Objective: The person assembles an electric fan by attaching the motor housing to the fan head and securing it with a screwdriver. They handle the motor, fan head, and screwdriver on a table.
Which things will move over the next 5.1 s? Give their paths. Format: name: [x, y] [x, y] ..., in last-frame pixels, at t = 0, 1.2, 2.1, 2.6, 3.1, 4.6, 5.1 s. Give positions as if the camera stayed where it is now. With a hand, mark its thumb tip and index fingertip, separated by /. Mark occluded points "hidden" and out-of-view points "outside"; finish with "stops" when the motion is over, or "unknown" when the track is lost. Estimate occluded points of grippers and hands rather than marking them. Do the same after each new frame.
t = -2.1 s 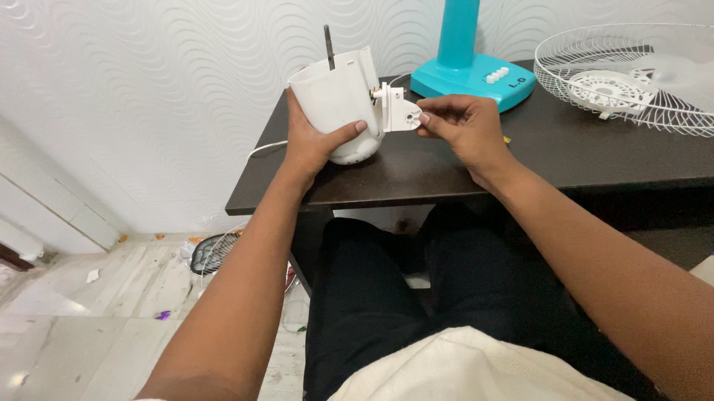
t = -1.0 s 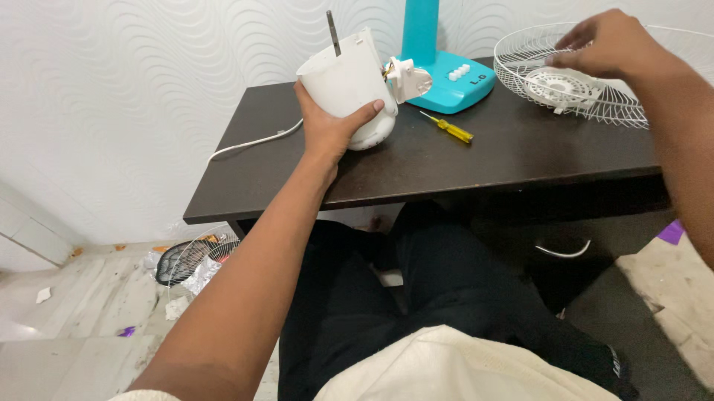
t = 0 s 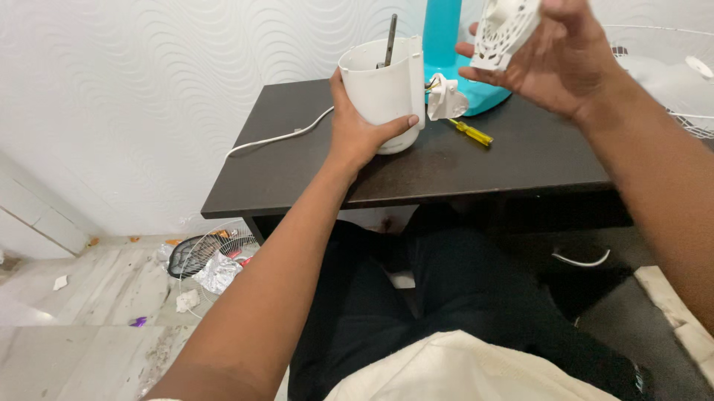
white fan motor housing with shaft: [384, 95] [385, 100] [386, 102] [391, 100] [392, 107] [397, 102] [387, 99]
white plastic neck bracket: [445, 98] [445, 111] [446, 111] [454, 115] [451, 125] [479, 117] [500, 161]
round white perforated motor cover: [504, 29] [459, 43] [490, 102] [501, 124] [493, 132] stops
left hand: [416, 121]/[346, 61] [415, 128]/[342, 53] [415, 130]/[346, 56] [413, 129]/[354, 65] [415, 135]/[359, 61] [363, 128]/[365, 111] [356, 133]/[361, 128]
right hand: [547, 20]/outside [496, 33]/[479, 22] unknown

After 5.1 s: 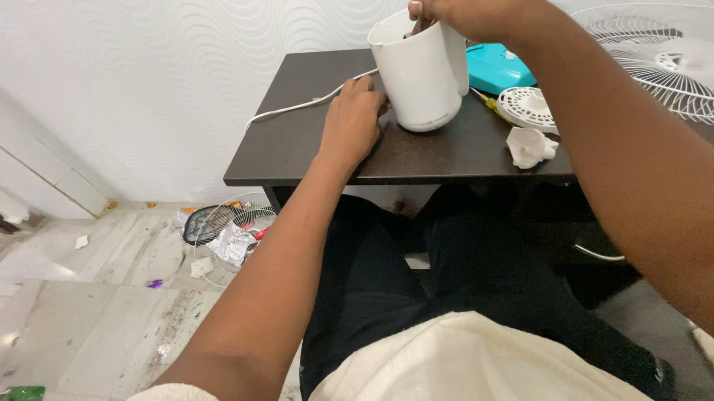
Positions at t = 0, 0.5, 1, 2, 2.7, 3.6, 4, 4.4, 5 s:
white plastic neck bracket: [530, 147] [530, 147] [520, 106] [569, 87] stops
round white perforated motor cover: [529, 108] [529, 108] [543, 107] [564, 105] [517, 106] [512, 61] outside [421, 7] [449, 28]
left hand: [379, 110]/[385, 105] [385, 117]/[395, 110] [368, 112]/[380, 106] [361, 109]/[370, 108] [367, 104]/[375, 100] [366, 104]/[375, 100] [364, 106]/[375, 103] [363, 106]/[376, 101] [372, 111]/[381, 88]
right hand: [416, 9]/[430, 12] [516, 163]/[533, 126] [500, 110]/[528, 74] [550, 127]/[572, 110] [518, 96]/[535, 95] [501, 85]/[518, 40] [418, 19]/[445, 7] [413, 50]/[446, 3] [440, 74]/[436, 10]

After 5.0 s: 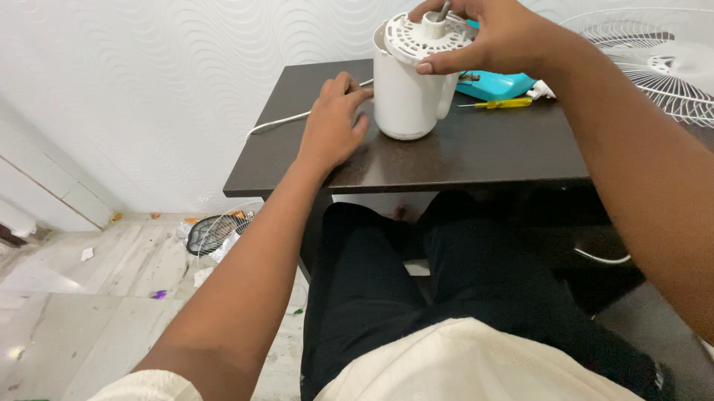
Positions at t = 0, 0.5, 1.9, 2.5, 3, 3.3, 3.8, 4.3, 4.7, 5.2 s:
round white perforated motor cover: [430, 36] [452, 51] [464, 50] [446, 19] [431, 43] [440, 36] [435, 48] [442, 56] [440, 61] [423, 54]
left hand: [364, 117]/[372, 95] [432, 131]/[405, 71] [424, 127]/[399, 64] [417, 133]/[405, 73] [417, 136]/[407, 71] [418, 139]/[403, 68] [414, 133]/[390, 52] [413, 135]/[392, 50] [415, 133]/[393, 50] [413, 128]/[387, 50]
right hand: [426, 80]/[421, 19] [442, 97]/[444, 34] [462, 100]/[448, 29] [447, 70]/[468, 3] [426, 93]/[412, 26] [434, 84]/[426, 20] [426, 98]/[415, 34] [437, 109]/[426, 42] [435, 113]/[422, 45] [422, 111]/[402, 42]

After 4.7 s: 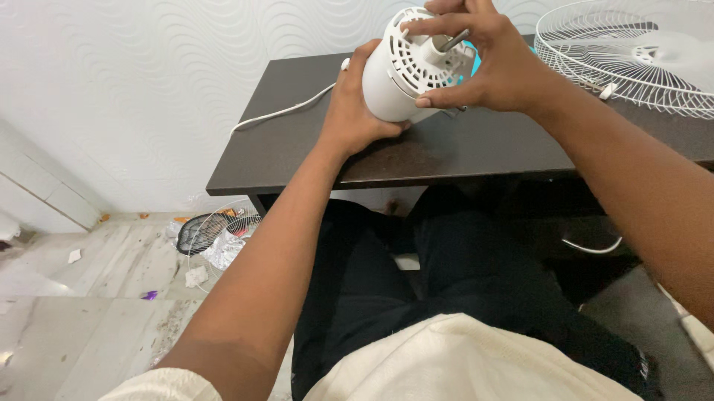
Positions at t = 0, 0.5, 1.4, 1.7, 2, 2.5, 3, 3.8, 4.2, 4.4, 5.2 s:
white fan motor housing with shaft: [404, 77] [395, 75] [395, 80] [396, 77] [395, 74] [392, 75] stops
round white perforated motor cover: [431, 53] [413, 47] [418, 45] [418, 43] [411, 41] [405, 41] [407, 44] [403, 48] [410, 34] [402, 35] [399, 24]
left hand: [406, 127]/[383, 44] [404, 122]/[377, 43] [383, 73]/[372, 37] [374, 65]/[373, 35] [364, 54]/[372, 32] [376, 63]/[365, 36] [398, 98]/[366, 37] [393, 87]/[363, 39] [371, 64]/[354, 39] [382, 73]/[352, 40] [375, 60]/[362, 67]
right hand: [426, 107]/[412, 38] [413, 105]/[392, 35] [412, 95]/[400, 32] [415, 100]/[397, 33] [410, 102]/[392, 33] [407, 99]/[388, 34] [408, 106]/outside [404, 106]/[392, 10] [407, 86]/[445, 12] [403, 86]/[433, 20] [419, 71]/[436, 28]

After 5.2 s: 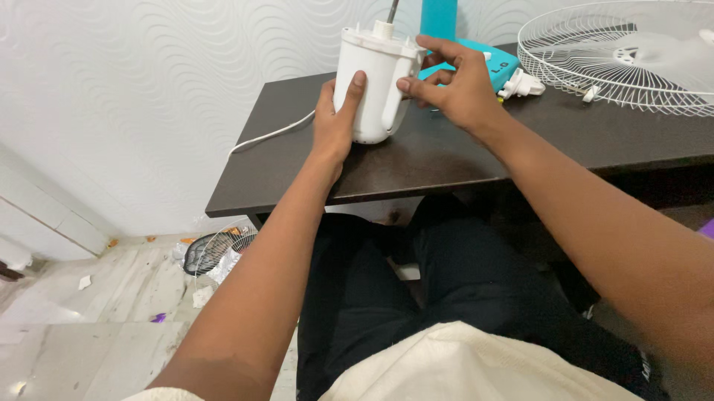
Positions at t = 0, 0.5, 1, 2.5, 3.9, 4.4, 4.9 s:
round white perforated motor cover: [382, 41] [394, 43] [380, 39] [389, 49] [388, 55] [381, 57] [369, 52]
left hand: [359, 77]/[350, 83] [392, 111]/[350, 80] [385, 102]/[345, 65] [401, 120]/[352, 56] [385, 126]/[349, 53] [383, 126]/[341, 56] [377, 117]/[341, 60]
right hand: [403, 85]/[418, 42] [414, 90]/[433, 44] [403, 102]/[409, 56] [417, 94]/[398, 80] [390, 92]/[387, 79] [387, 98]/[383, 67] [411, 69]/[389, 71]

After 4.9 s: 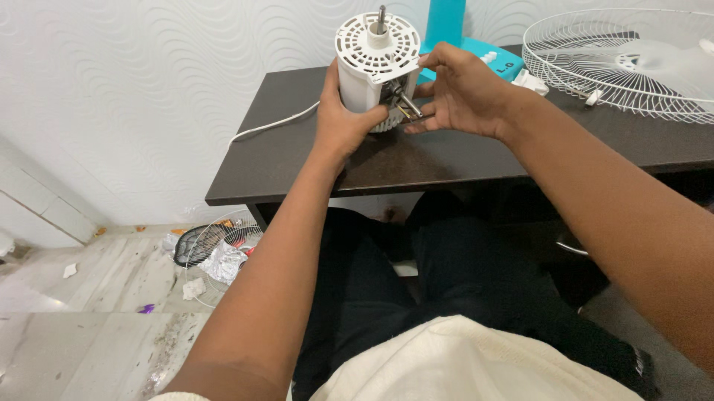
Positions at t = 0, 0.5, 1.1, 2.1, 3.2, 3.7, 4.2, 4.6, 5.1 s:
round white perforated motor cover: [377, 45] [380, 45] [378, 42] [396, 55] [393, 61] [386, 61] [393, 78] [401, 92] [401, 96]
left hand: [383, 110]/[348, 52] [384, 110]/[347, 50] [386, 108]/[342, 55] [402, 120]/[349, 53] [385, 123]/[347, 56] [385, 123]/[344, 41] [397, 131]/[354, 49] [411, 134]/[363, 54] [399, 127]/[390, 53]
right hand: [420, 62]/[397, 65] [416, 59]/[401, 65] [419, 55]/[402, 70] [420, 107]/[412, 120] [426, 99]/[426, 122] [419, 103]/[414, 126] [411, 126]/[406, 119] [421, 122]/[417, 113] [436, 85]/[439, 90]

